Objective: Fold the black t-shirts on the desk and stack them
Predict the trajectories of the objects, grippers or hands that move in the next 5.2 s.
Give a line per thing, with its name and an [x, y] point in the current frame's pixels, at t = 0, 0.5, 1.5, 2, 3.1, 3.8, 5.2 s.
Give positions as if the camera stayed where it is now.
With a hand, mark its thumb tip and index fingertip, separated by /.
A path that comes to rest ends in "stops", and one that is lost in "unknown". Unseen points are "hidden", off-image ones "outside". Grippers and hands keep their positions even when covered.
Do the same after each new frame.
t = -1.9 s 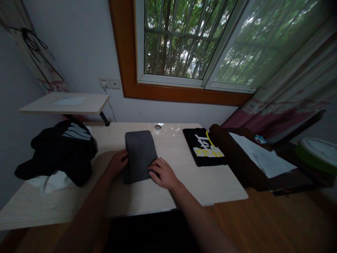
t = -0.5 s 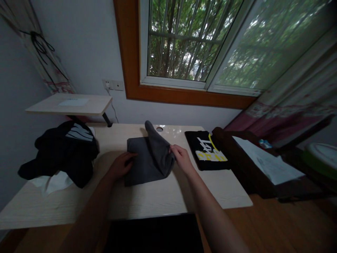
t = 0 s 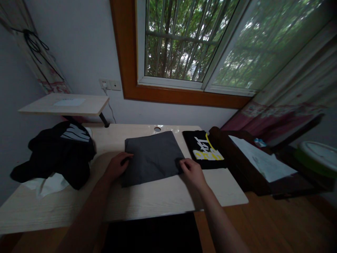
dark gray t-shirt: [153, 157] [154, 154] [155, 157] [151, 161] [145, 157] [142, 157] [137, 151]
left hand: [127, 160]/[133, 156] [148, 171]/[158, 165] [135, 169]/[136, 170] [130, 175]/[132, 175] [118, 150]/[119, 146] [131, 178]/[138, 173] [148, 169]/[148, 155]
right hand: [181, 162]/[179, 165] [160, 161]/[156, 147] [188, 172]/[183, 171] [162, 154]/[157, 147] [158, 168]/[157, 171] [151, 158]/[151, 154] [163, 148]/[165, 139]

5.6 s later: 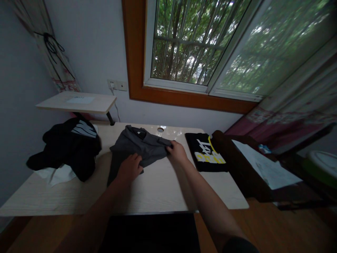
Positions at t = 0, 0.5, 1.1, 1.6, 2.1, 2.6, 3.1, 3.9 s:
dark gray t-shirt: [138, 150] [150, 149] [146, 151] [146, 149] [144, 164] [157, 170] [154, 171] [150, 168]
left hand: [138, 166]/[140, 163] [91, 149]/[92, 151] [123, 152]/[126, 150] [138, 165]/[144, 162] [98, 138]/[100, 135] [114, 171]/[120, 173] [138, 164]/[139, 157] [143, 154]/[142, 139]
right hand: [168, 147]/[168, 145] [210, 138]/[209, 137] [176, 150]/[177, 146] [162, 160]/[159, 159] [205, 142]/[203, 138] [216, 150]/[213, 149] [180, 152]/[178, 148] [171, 143]/[166, 142]

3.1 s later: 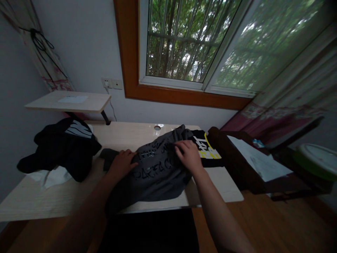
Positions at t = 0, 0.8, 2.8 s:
dark gray t-shirt: [152, 169] [146, 166] [62, 140]
left hand: [136, 162]/[137, 155] [140, 152]/[138, 137] [67, 141]/[54, 137]
right hand: [177, 149]/[175, 145] [168, 140]/[163, 140] [171, 153]/[171, 152]

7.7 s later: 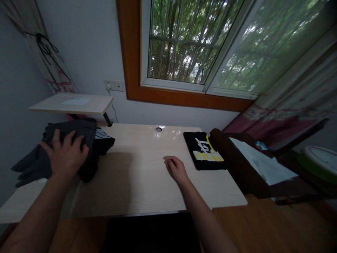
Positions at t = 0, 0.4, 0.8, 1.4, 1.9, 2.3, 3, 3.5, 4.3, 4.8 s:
black t-shirt with yellow and white print: [204, 150] [204, 150] [204, 150] [204, 150] [204, 149] [201, 147] [153, 147] [155, 160] [150, 161] [155, 161]
left hand: [88, 145]/[83, 136] [125, 160]/[129, 156] [129, 162]/[132, 156] [129, 162]/[132, 156] [129, 162]/[132, 156] [128, 162]/[132, 157] [116, 156]/[117, 150] [125, 160]/[128, 158] [130, 167]/[137, 163] [129, 168]/[140, 161]
right hand: [170, 160]/[165, 159] [170, 160]/[165, 160] [177, 160]/[174, 154] [196, 158]/[201, 151] [198, 156]/[198, 152] [192, 153]/[193, 150] [177, 140]/[176, 137] [174, 162]/[172, 161] [142, 181]/[141, 170] [179, 153]/[178, 153]

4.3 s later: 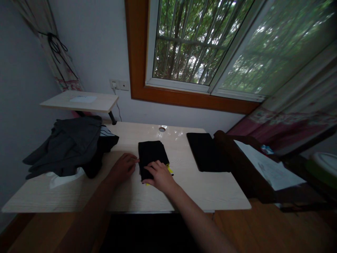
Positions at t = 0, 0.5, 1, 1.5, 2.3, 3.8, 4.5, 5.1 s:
black t-shirt with yellow and white print: [154, 160] [159, 160] [162, 160] [162, 160] [155, 159] [153, 160] [152, 160] [155, 163]
left hand: [133, 165]/[140, 161] [132, 166]/[143, 159] [134, 167]/[143, 161] [138, 169]/[143, 162] [114, 154]/[115, 150] [125, 164]/[127, 166] [118, 153]/[122, 157] [130, 156]/[133, 153]
right hand: [144, 179]/[144, 169] [183, 153]/[181, 153] [182, 160]/[180, 159] [164, 164]/[162, 155] [165, 164]/[163, 159] [159, 155]/[158, 149] [158, 157]/[156, 156] [173, 169]/[172, 170]

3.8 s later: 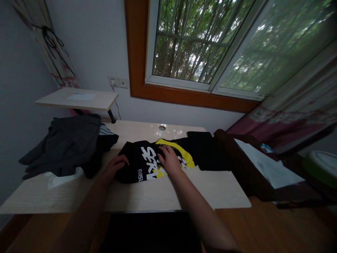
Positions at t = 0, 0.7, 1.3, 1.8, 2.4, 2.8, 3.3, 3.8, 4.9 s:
black t-shirt with yellow and white print: [154, 160] [153, 160] [156, 162] [158, 163] [147, 145] [138, 152] [138, 154] [146, 161] [145, 159]
left hand: [126, 164]/[128, 165] [118, 152]/[122, 156] [130, 155]/[133, 152] [145, 155]/[153, 152] [121, 127]/[121, 125] [117, 136]/[119, 135] [105, 144]/[105, 142] [125, 164]/[128, 163] [111, 136]/[109, 130]
right hand: [160, 154]/[159, 148] [159, 156]/[157, 155] [174, 169]/[173, 169] [174, 172]/[172, 170] [182, 167]/[180, 168] [167, 166]/[162, 162] [171, 147]/[166, 147] [189, 152]/[189, 148] [175, 157]/[173, 157]

